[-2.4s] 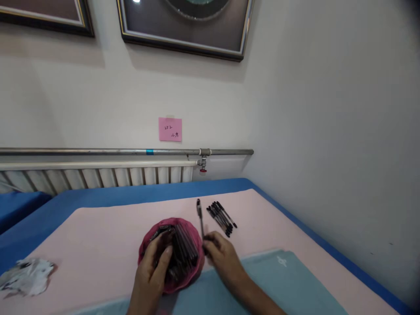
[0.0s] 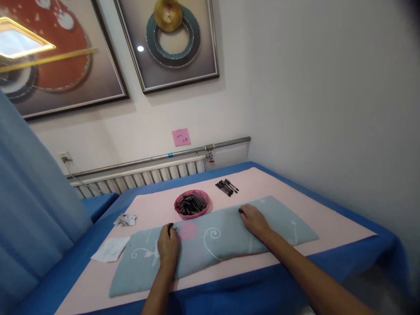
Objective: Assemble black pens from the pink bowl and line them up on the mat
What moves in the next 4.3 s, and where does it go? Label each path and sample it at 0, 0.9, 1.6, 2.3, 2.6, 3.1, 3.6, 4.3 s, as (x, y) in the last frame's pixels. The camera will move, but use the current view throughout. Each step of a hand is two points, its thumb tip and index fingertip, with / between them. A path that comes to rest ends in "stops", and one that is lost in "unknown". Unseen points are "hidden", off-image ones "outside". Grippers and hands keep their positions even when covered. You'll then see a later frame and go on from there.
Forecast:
clear pen barrel: hidden hidden hidden (177, 195) (180, 195) (187, 192) (186, 194) (175, 192)
left hand: (172, 227)/(174, 223) (177, 192)/(179, 191) (179, 188)/(180, 189) (175, 186)/(177, 189) (179, 188)/(182, 188) (188, 192)/(191, 190) (188, 191)/(191, 191) (175, 186)/(177, 188)
right hand: (243, 212)/(239, 212) (236, 210)/(235, 211) (199, 191)/(196, 192) (196, 204)/(191, 206) (196, 196)/(194, 197) (191, 179)/(194, 181) (190, 183)/(192, 184) (193, 185)/(192, 186)

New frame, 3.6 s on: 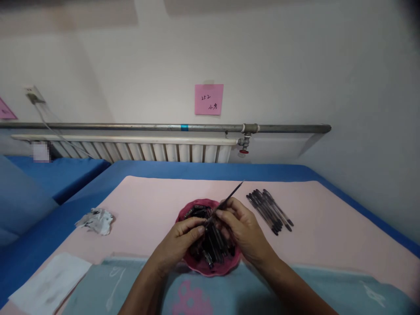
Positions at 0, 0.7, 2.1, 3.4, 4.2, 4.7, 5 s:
clear pen barrel: (201, 228) (177, 216) (181, 222) (175, 207) (176, 208) (179, 213) (183, 218)
black ink refill: (226, 200) hidden (179, 216) (171, 202) (173, 203) (177, 208) (181, 212)
left hand: (206, 227)/(211, 221) (181, 205)/(184, 204) (178, 207)/(183, 205) (175, 205)/(175, 203) (178, 205)/(178, 203) (181, 207)/(181, 204) (186, 210)/(187, 208)
right hand: (215, 210)/(217, 212) (218, 210)/(215, 210) (192, 253)/(178, 248) (194, 246)/(192, 246) (192, 252)/(189, 257) (198, 236)/(195, 233) (202, 228)/(201, 223)

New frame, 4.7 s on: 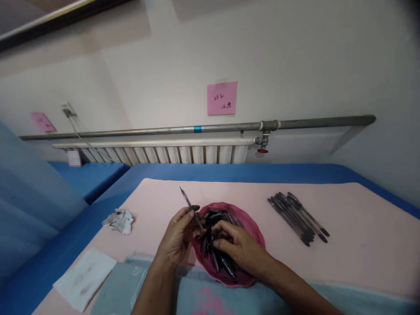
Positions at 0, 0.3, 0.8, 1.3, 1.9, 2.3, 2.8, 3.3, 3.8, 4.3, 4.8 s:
clear pen barrel: (196, 217) (201, 222) (204, 224) (205, 224) (231, 232) (231, 232) (230, 232) (230, 235) (222, 237) (205, 225) (192, 211)
black ink refill: (194, 212) (199, 216) (203, 218) (205, 219) (233, 228) (232, 228) (232, 228) (232, 230) (228, 229) (205, 218) (188, 205)
left hand: (198, 211)/(198, 208) (204, 215)/(204, 212) (208, 218)/(209, 216) (208, 221)/(211, 217) (231, 250)/(237, 245) (231, 249)/(237, 244) (231, 248)/(237, 245) (229, 246)/(233, 245) (221, 241)/(224, 245) (207, 225)/(208, 226) (195, 213)/(192, 213)
right hand: (217, 243)/(214, 239) (221, 234)/(220, 228) (223, 230)/(221, 224) (226, 224)/(223, 218) (245, 202)/(243, 196) (244, 203)/(242, 197) (240, 206)/(239, 201) (245, 201)/(243, 198) (252, 196)/(253, 193) (245, 204)/(242, 201) (231, 232)/(224, 235)

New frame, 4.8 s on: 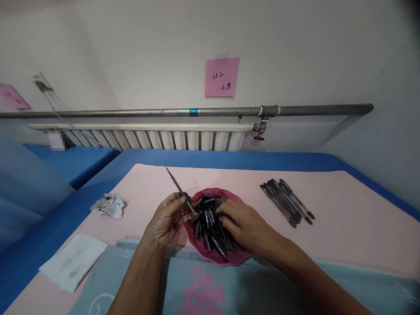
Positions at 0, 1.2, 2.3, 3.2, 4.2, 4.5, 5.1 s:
clear pen barrel: (185, 196) (182, 197) (185, 196) (191, 200) stops
black ink refill: (181, 190) (178, 192) (182, 191) (186, 198) stops
left hand: (189, 197)/(185, 198) (181, 195)/(181, 195) (189, 196)/(186, 197) (202, 200)/(197, 198) (203, 202)/(199, 199) (204, 202)/(199, 200) (206, 203)/(201, 199)
right hand: (225, 216)/(217, 219) (215, 237)/(215, 240) (206, 239)/(204, 237) (216, 206)/(214, 203) (216, 212)/(210, 206) (216, 212)/(209, 209) (216, 213)/(212, 210)

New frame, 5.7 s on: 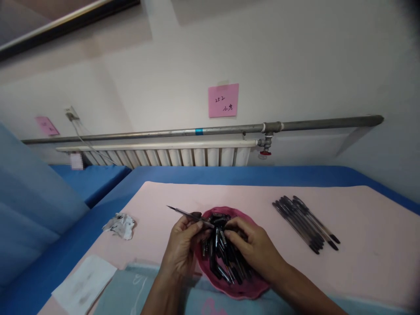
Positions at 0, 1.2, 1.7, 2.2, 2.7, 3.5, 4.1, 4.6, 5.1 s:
clear pen barrel: (195, 218) (233, 243) (194, 218) (199, 219) (202, 222) (221, 250) (202, 223) (203, 219) (206, 221)
black ink refill: (190, 216) (245, 224) (234, 215) (235, 215) (217, 219) (223, 246) (198, 219) (198, 217) (202, 219)
left hand: (207, 221)/(202, 217) (229, 275)/(233, 263) (201, 220)/(195, 217) (203, 222)/(199, 217) (208, 221)/(204, 217) (228, 250)/(231, 253) (202, 217)/(202, 214) (205, 217)/(202, 214) (209, 219)/(206, 215)
right hand: (227, 229)/(223, 230) (259, 194)/(259, 199) (259, 197)/(261, 200) (258, 198)/(259, 199) (239, 215)/(236, 211) (232, 219)/(231, 223) (231, 224)/(228, 217) (228, 228)/(228, 223) (230, 229)/(227, 226)

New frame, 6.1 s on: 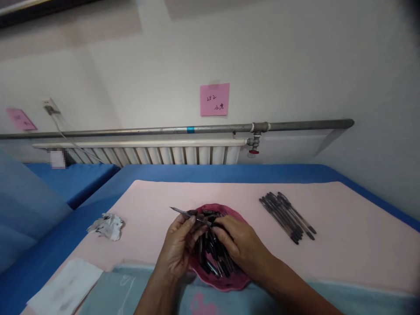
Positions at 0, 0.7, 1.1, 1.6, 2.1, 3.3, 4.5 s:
clear pen barrel: (195, 219) (195, 220) (186, 223) (206, 227) (213, 230) (208, 236) (182, 225)
black ink refill: (190, 216) (191, 217) (186, 216) (209, 222) (216, 225) hidden hidden
black pen grip tip: hidden hidden hidden (228, 206) (226, 209) (214, 224) (185, 204)
left hand: (199, 216)/(197, 213) (202, 217)/(199, 215) (194, 213)/(194, 209) (209, 225)/(210, 231) (216, 230)/(218, 234) (216, 223)/(213, 224) (186, 209)/(187, 213)
right hand: (215, 229)/(210, 225) (213, 232)/(211, 233) (212, 254)/(212, 258) (230, 209)/(227, 198) (225, 214)/(226, 204) (217, 226)/(218, 225) (228, 241)/(221, 247)

